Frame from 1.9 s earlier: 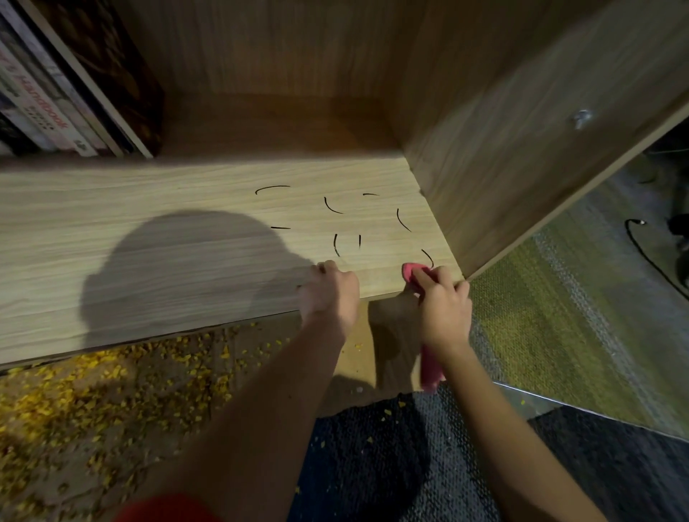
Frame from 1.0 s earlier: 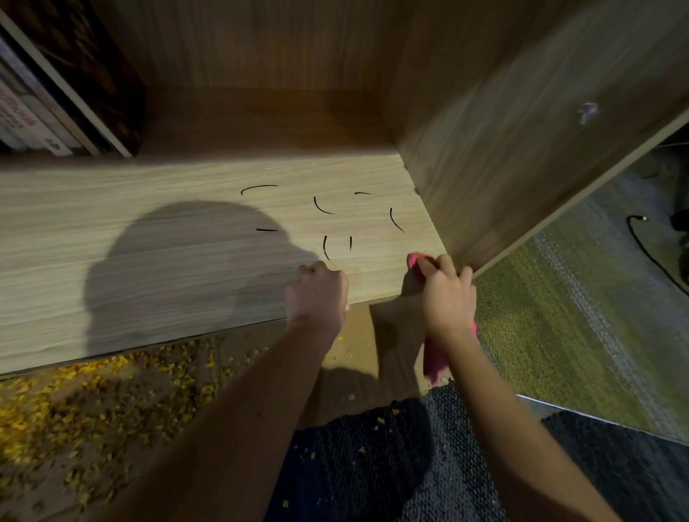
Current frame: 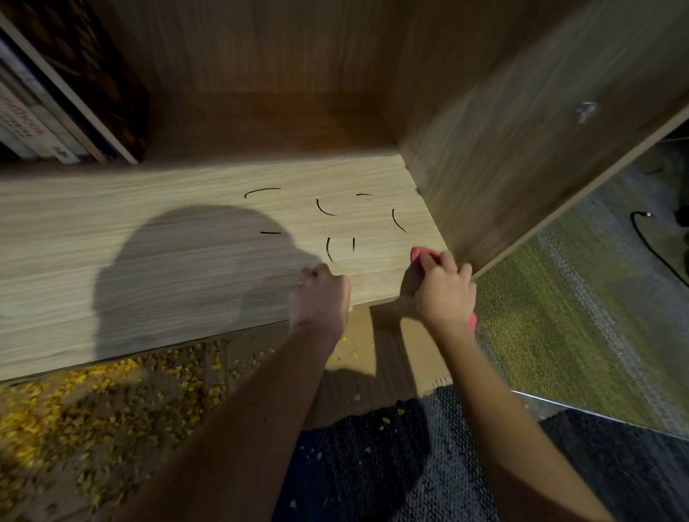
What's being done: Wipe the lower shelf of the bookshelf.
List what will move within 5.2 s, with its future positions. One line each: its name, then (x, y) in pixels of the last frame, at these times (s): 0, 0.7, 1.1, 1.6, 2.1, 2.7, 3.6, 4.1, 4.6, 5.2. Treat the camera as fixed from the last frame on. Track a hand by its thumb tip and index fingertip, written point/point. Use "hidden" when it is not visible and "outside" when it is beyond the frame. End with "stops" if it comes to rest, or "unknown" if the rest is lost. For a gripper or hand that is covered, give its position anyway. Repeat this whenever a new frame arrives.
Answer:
pink cleaning cloth: (421, 257) (430, 247) (432, 252) (404, 263) (420, 247) (339, 276) (332, 239) (325, 255) (342, 259) (353, 240)
left hand: (348, 301)/(331, 287) (348, 300)/(330, 288) (347, 302)/(329, 289) (346, 300)/(330, 285) (343, 297)/(328, 285) (309, 286)/(284, 255) (312, 311)/(278, 244) stops
right hand: (430, 278)/(426, 250) (438, 268)/(437, 247) (441, 270)/(439, 256) (413, 286)/(409, 255) (427, 270)/(429, 237) (353, 297)/(343, 262) (344, 258)/(338, 229) (336, 267)/(327, 239) (357, 275)/(345, 246) (364, 255)/(357, 234)

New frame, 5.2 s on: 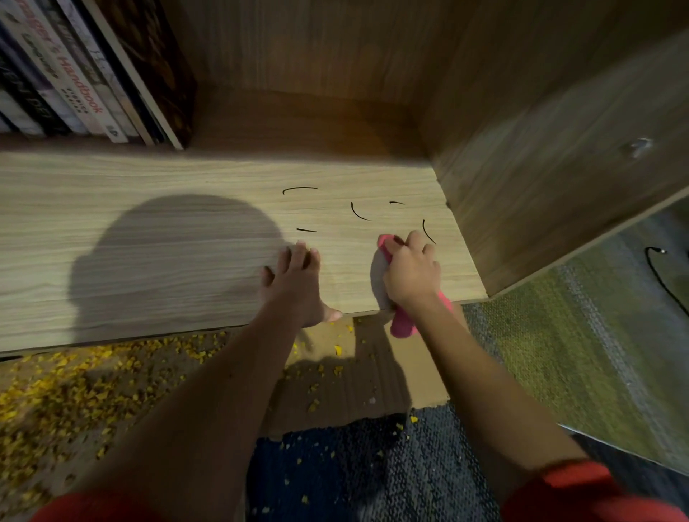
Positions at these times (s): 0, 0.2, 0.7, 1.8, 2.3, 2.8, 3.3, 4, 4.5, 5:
pink cleaning cloth: (385, 246) (382, 262) (365, 237) (314, 232) (314, 217) (299, 242) (300, 186) (294, 191) (283, 173) (302, 221)
left hand: (341, 312)/(314, 242) (342, 311)/(315, 241) (343, 310)/(314, 241) (299, 292)/(266, 220) (298, 293)/(265, 221) (299, 294)/(268, 223) (268, 256)/(231, 196) stops
right hand: (395, 262)/(389, 241) (395, 274)/(389, 245) (377, 245)/(368, 224) (320, 238)/(311, 222) (315, 227)/(313, 214) (307, 258)/(288, 237) (296, 189)/(297, 182) (295, 199)/(296, 191) (282, 178)/(285, 174) (301, 228)/(301, 212)

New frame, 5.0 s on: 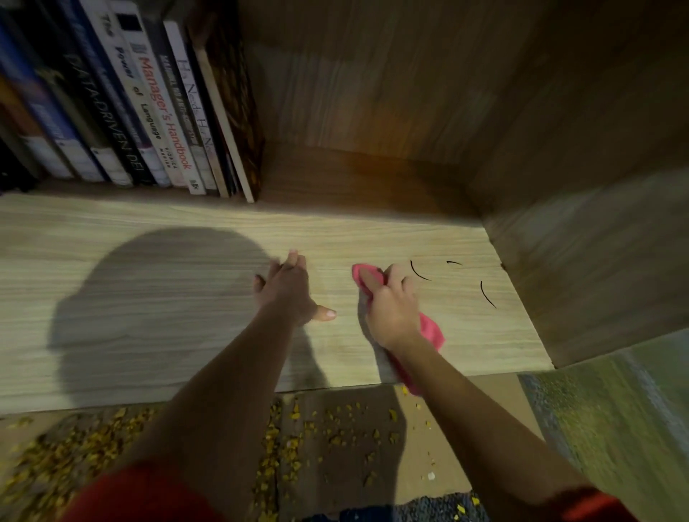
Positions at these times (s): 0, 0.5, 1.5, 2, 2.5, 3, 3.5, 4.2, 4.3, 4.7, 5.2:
pink cleaning cloth: (366, 278) (392, 341) (444, 318) (498, 325) (488, 309) (490, 311) (480, 302) (475, 264) (444, 266) (442, 272) (474, 262)
left hand: (333, 313)/(299, 251) (340, 335)/(338, 308) unknown
right hand: (366, 286)/(364, 268) (401, 362)/(391, 329) (454, 334)/(433, 309) (499, 339)/(499, 315) (496, 330)/(485, 293) (500, 333)/(492, 297) (487, 316)/(477, 291) (475, 276)/(474, 262) (448, 277)/(446, 264) (445, 280)/(442, 264) (479, 274)/(476, 259)

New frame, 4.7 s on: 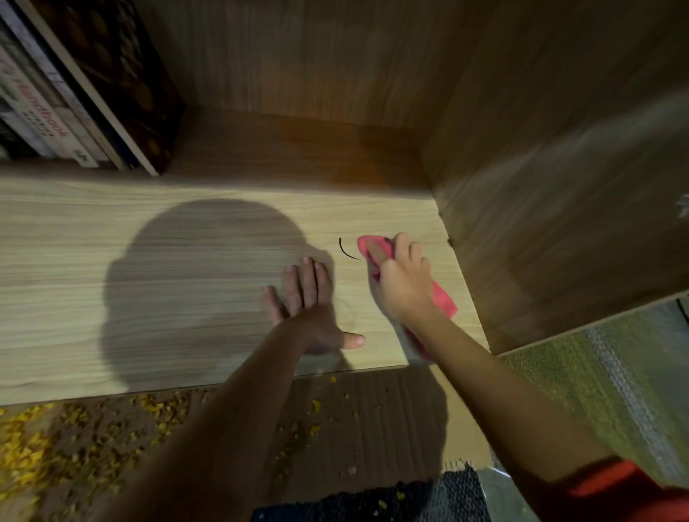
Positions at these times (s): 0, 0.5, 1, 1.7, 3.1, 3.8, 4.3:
pink cleaning cloth: (372, 251) (413, 239) (401, 233) (348, 260) (345, 245) (348, 225) (348, 226)
left hand: (364, 341)/(318, 264) (364, 342)/(318, 265) (362, 342)/(317, 264) (333, 322)/(296, 247) (333, 325)/(286, 247) stops
right hand: (374, 260)/(374, 241) (417, 252)/(416, 235) (402, 243)/(403, 228) (357, 275)/(340, 243) (349, 255)/(340, 229) (348, 235)/(345, 217) (349, 232)/(344, 214)

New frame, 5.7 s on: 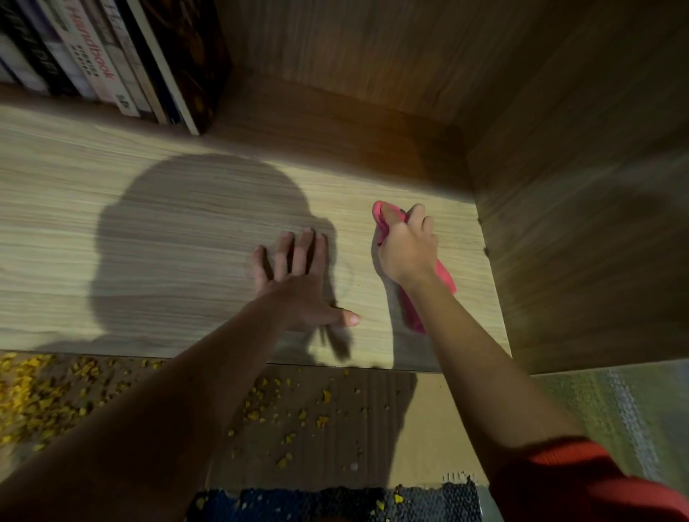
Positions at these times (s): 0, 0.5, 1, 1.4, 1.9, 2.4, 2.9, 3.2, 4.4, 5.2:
pink cleaning cloth: (385, 217) (389, 219) (373, 239) (373, 237) (369, 238) (370, 230) (434, 308) (422, 312) (380, 200) (250, 353)
left hand: (359, 317)/(320, 229) (359, 317)/(320, 229) (359, 318)/(322, 230) (358, 316)/(321, 229) (360, 316)/(322, 228) (359, 316)/(320, 227) (388, 280)/(346, 240) (374, 267)/(358, 227) (330, 221)/(341, 209) (207, 301)/(220, 291)
right hand: (385, 225)/(385, 204) (387, 228)/(388, 211) (374, 255)/(368, 225) (374, 251)/(371, 223) (374, 255)/(366, 220) (372, 247)/(363, 214) (452, 284)/(462, 255) (439, 283)/(440, 254) (383, 197)/(395, 162) (272, 373)/(236, 335)

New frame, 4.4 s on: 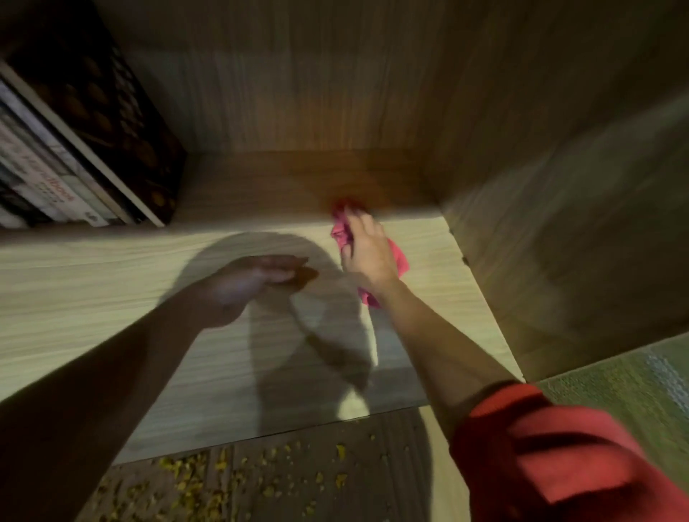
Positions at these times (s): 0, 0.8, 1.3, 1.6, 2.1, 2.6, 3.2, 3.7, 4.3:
pink cleaning cloth: (346, 239) (236, 432) (360, 366) (278, 445) (295, 430) (460, 361) (311, 377) (294, 374) (249, 338)
left hand: (295, 276)/(306, 260) (188, 388)/(200, 374) (179, 434)/(190, 419) (183, 452)/(198, 416) (230, 440)/(246, 419) (261, 403)/(272, 378) (220, 412)/(235, 385) (144, 436)/(150, 381) (125, 376)/(75, 320)
right hand: (347, 236)/(350, 200) (261, 449)/(221, 416) (371, 383)/(354, 344) (296, 438)/(270, 396) (316, 432)/(291, 399) (480, 358)/(482, 320) (319, 407)/(314, 348) (304, 381)/(291, 331) (235, 354)/(254, 297)

